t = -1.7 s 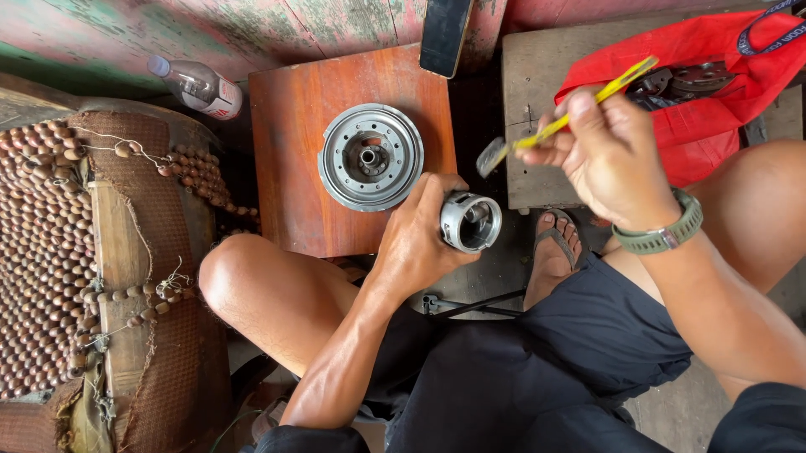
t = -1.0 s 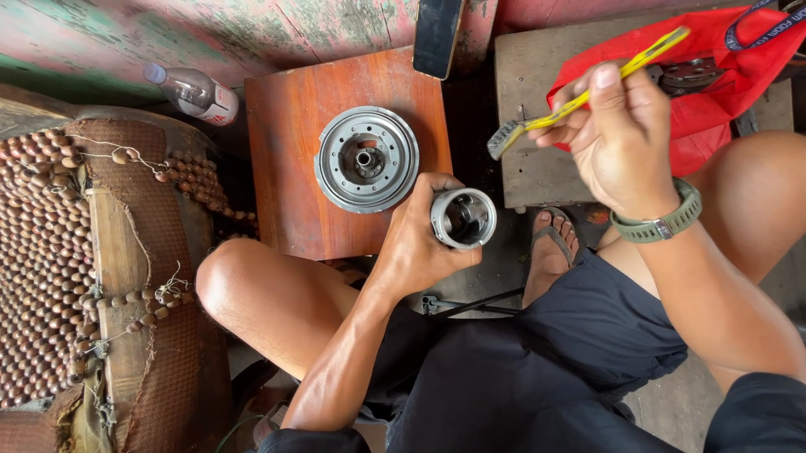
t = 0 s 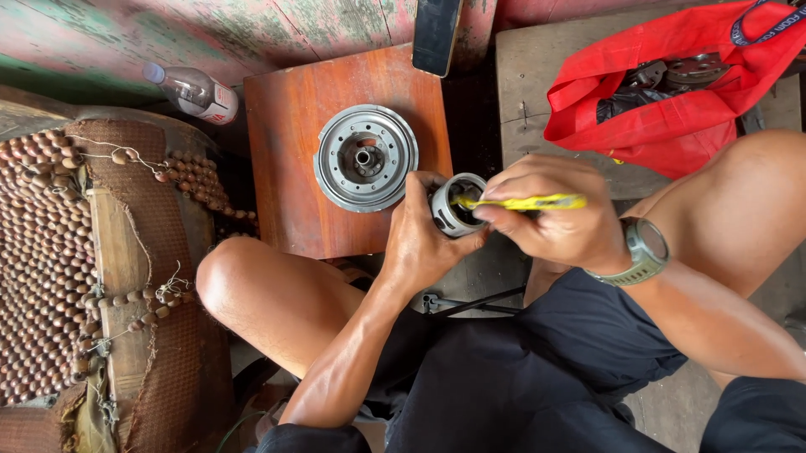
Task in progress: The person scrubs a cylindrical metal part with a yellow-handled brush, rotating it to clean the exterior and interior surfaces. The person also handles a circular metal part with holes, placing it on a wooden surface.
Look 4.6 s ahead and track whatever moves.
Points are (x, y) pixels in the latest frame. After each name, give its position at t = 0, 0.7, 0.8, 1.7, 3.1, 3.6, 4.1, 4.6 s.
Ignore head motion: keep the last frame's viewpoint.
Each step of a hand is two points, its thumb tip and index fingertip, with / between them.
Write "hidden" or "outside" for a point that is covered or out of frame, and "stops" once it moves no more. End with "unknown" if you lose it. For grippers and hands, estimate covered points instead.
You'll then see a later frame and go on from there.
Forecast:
cylindrical metal piston: (461, 205) (466, 205) (467, 204) (463, 204) (474, 219) (500, 241) (480, 220) (483, 221)
yellow-handled wire brush: (516, 204) (537, 187) (545, 183) (564, 176) (532, 198) (546, 192) (560, 206) (565, 191)
left hand: (488, 231)/(440, 187) (499, 226)/(444, 188) (504, 224)/(446, 187) (502, 224)/(447, 193) (501, 249)/(474, 208) (521, 273)/(498, 209) (501, 251)/(481, 212) (519, 251)/(482, 210)
right hand: (479, 203)/(491, 199) (498, 194)/(504, 183) (513, 187)/(522, 174) (526, 176)/(538, 164) (506, 216)/(504, 197) (528, 212)/(522, 188) (517, 224)/(530, 201) (511, 216)/(518, 195)

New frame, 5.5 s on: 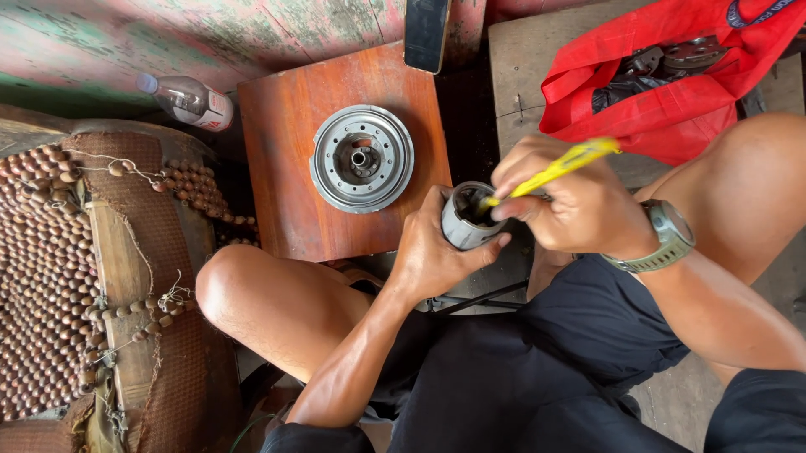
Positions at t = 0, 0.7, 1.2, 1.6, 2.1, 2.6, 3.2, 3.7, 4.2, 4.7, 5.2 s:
cylindrical metal piston: (474, 216) (480, 225) (476, 223) (469, 219) (475, 229) (468, 227) (467, 221) (464, 217) (463, 213) (447, 209) (445, 206)
yellow-handled wire brush: (545, 175) (532, 156) (550, 155) (538, 180) (632, 157) (635, 181) (622, 186) (639, 171) (584, 195) (542, 199) (584, 176)
left hand: (506, 239)/(465, 209) (506, 254)/(470, 205) (502, 252)/(465, 209) (506, 248)/(466, 209) (509, 258)/(477, 216) (504, 261)/(469, 207) (493, 252)/(474, 196) (490, 244)/(469, 193) (500, 237)/(459, 192) (485, 228)/(448, 194) (483, 225)/(442, 187)
right hand: (496, 208)/(504, 193) (497, 191)/(500, 180) (497, 193)/(500, 179) (490, 206)/(497, 197) (560, 163)/(574, 144) (563, 189)/(571, 166) (559, 191)/(569, 169) (572, 179)/(588, 159) (535, 190)/(531, 174) (515, 180)/(504, 178) (547, 163)/(538, 156)

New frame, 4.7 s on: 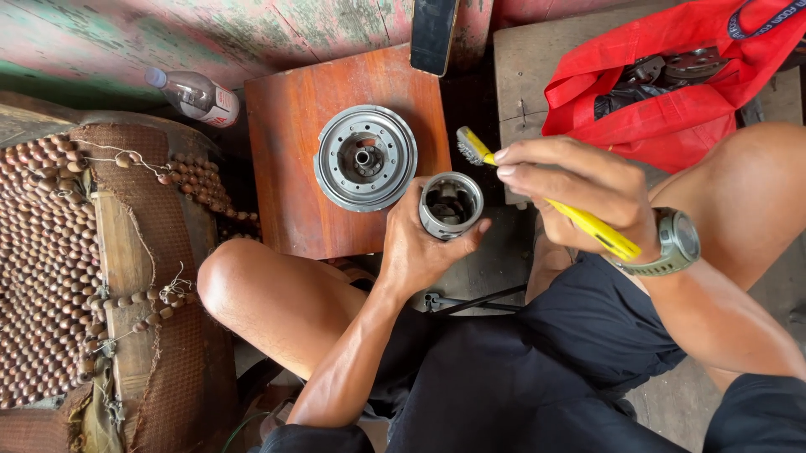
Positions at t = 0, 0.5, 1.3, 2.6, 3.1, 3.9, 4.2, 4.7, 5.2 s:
cylindrical metal piston: (450, 206) (448, 203) (440, 191) (429, 191) (428, 185) (432, 190) (432, 191) (431, 188) (424, 195)
yellow-handled wire brush: (544, 196) (585, 175) (507, 177) (464, 182) (469, 166) (478, 186) (503, 138) (523, 124) (515, 151)
left hand: (486, 225)/(451, 192) (485, 223)/(445, 184) (469, 211)/(430, 166) (464, 201)/(419, 176) (461, 198)/(418, 177) (466, 205)/(422, 176) (468, 205)/(428, 171) (448, 205)/(418, 153) (426, 199)/(409, 161)
right hand: (518, 178)/(507, 175) (549, 161)/(541, 154) (513, 237)/(488, 153) (501, 207)/(457, 173) (508, 191)/(465, 155) (505, 203)/(471, 170) (527, 166)/(510, 121) (545, 153)/(532, 114) (538, 159)/(523, 137)

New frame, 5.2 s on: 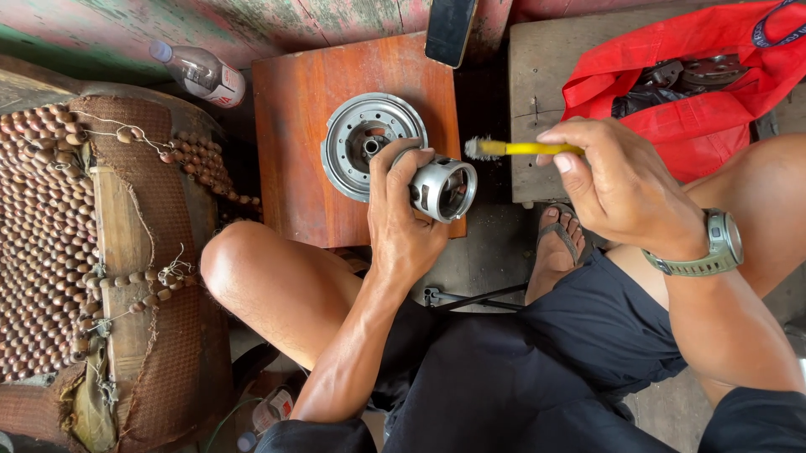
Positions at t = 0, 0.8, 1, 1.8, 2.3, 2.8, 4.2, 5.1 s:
cylindrical metal piston: (441, 189) (433, 187) (433, 186) (434, 187) (437, 188) (442, 192) (469, 189) (470, 199)
yellow-handled wire brush: (539, 148) (506, 197) (506, 181) (508, 184) (511, 184) (513, 196) (582, 142) (573, 150)
left hand: (442, 193)/(429, 154) (438, 197)/(432, 153) (445, 192)/(427, 148) (446, 199)/(429, 149) (448, 196)/(432, 153) (456, 210)/(438, 151) (487, 214)/(463, 166) (494, 242)/(482, 169)
right hand: (562, 158)/(547, 135) (516, 197)/(520, 200) (523, 179)/(529, 183) (519, 183)/(519, 185) (531, 186)/(537, 202) (534, 198)/(541, 214) (565, 143)/(557, 143) (570, 153)/(564, 141)

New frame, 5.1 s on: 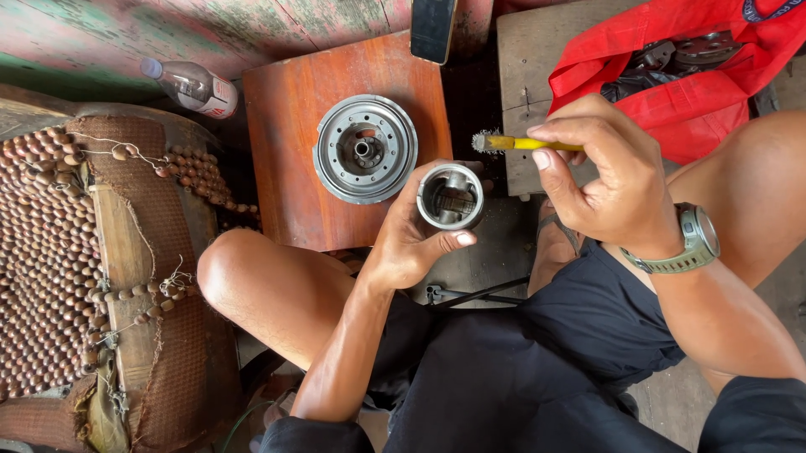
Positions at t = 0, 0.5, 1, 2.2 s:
cylindrical metal piston: (450, 198) (445, 200) (432, 183) (442, 186)
yellow-handled wire brush: (548, 143) (544, 148) (526, 159) (491, 190)
left hand: (475, 239)/(461, 167) (474, 230)/(446, 165) (442, 214)/(439, 161) (421, 182)/(449, 156)
right hand: (545, 146)/(539, 135) (534, 152)/(526, 139) (520, 164)/(513, 153) (492, 194)/(498, 190)

